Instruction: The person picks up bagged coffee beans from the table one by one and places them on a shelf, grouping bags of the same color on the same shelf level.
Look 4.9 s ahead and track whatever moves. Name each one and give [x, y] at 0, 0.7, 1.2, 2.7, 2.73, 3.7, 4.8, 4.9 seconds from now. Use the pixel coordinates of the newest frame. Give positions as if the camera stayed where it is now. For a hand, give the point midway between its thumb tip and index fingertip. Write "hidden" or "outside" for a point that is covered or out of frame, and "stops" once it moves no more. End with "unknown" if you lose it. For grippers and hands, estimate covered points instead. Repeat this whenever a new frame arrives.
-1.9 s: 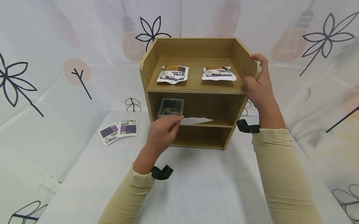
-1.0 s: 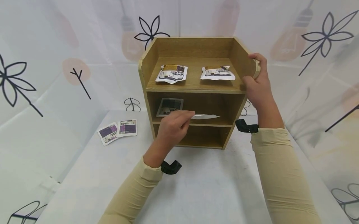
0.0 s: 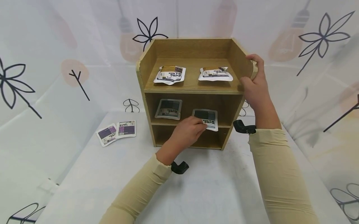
green and white coffee bag: [205, 119] [205, 114] [205, 111] stops
left hand: [211, 129] [212, 124] [213, 121] [205, 123] [205, 123] [195, 126] [176, 130] [175, 130]

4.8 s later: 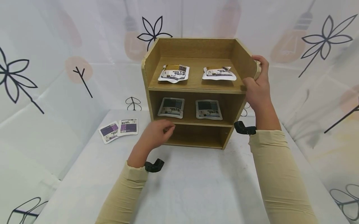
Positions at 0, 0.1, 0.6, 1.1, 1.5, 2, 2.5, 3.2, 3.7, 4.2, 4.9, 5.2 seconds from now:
purple and white coffee bag: [128, 127] [128, 127] [128, 127] [128, 127] [128, 127] [128, 127] [128, 127] [128, 127] [128, 127] [132, 124] stops
left hand: [179, 128] [177, 128] [169, 129] [160, 127] [155, 126] [151, 126] [146, 126] [140, 129] [137, 132] [136, 132] [136, 126] [134, 124]

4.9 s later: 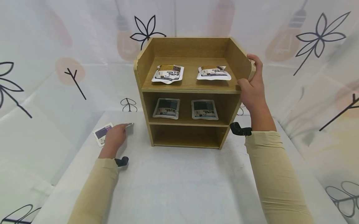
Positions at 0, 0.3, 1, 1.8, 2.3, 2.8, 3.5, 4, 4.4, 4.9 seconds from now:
purple and white coffee bag: [126, 126] [126, 127] [125, 130] [128, 134] [132, 139] [145, 140] [160, 138] [168, 137] stops
left hand: [131, 127] [129, 126] [126, 126] [127, 128] [132, 131] [143, 134] [159, 134] [169, 134] [173, 135] [174, 142]

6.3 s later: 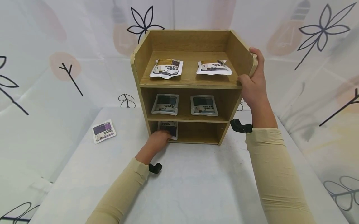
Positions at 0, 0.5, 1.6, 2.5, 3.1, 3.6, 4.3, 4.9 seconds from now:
left hand: [175, 139] [175, 141] [166, 144] [145, 142] [131, 138] [124, 136] [117, 133] [115, 133]

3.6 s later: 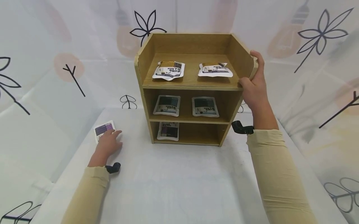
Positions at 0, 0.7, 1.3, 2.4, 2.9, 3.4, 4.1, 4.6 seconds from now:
purple and white coffee bag: [104, 131] [105, 130] [104, 130] [108, 130] [110, 130] [117, 133] [132, 137] [143, 139]
left hand: [125, 137] [118, 134] [116, 134] [112, 132] [110, 131] [116, 128] [132, 132] [143, 135]

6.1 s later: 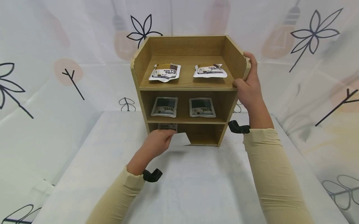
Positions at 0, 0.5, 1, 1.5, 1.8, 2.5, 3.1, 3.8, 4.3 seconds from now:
purple and white coffee bag: [179, 139] [187, 138] [194, 136] [195, 139] [196, 137] [197, 133] stops
left hand: [180, 135] [188, 135] [195, 134] [201, 143] [203, 145] [203, 142] [203, 143] [203, 142] [194, 141]

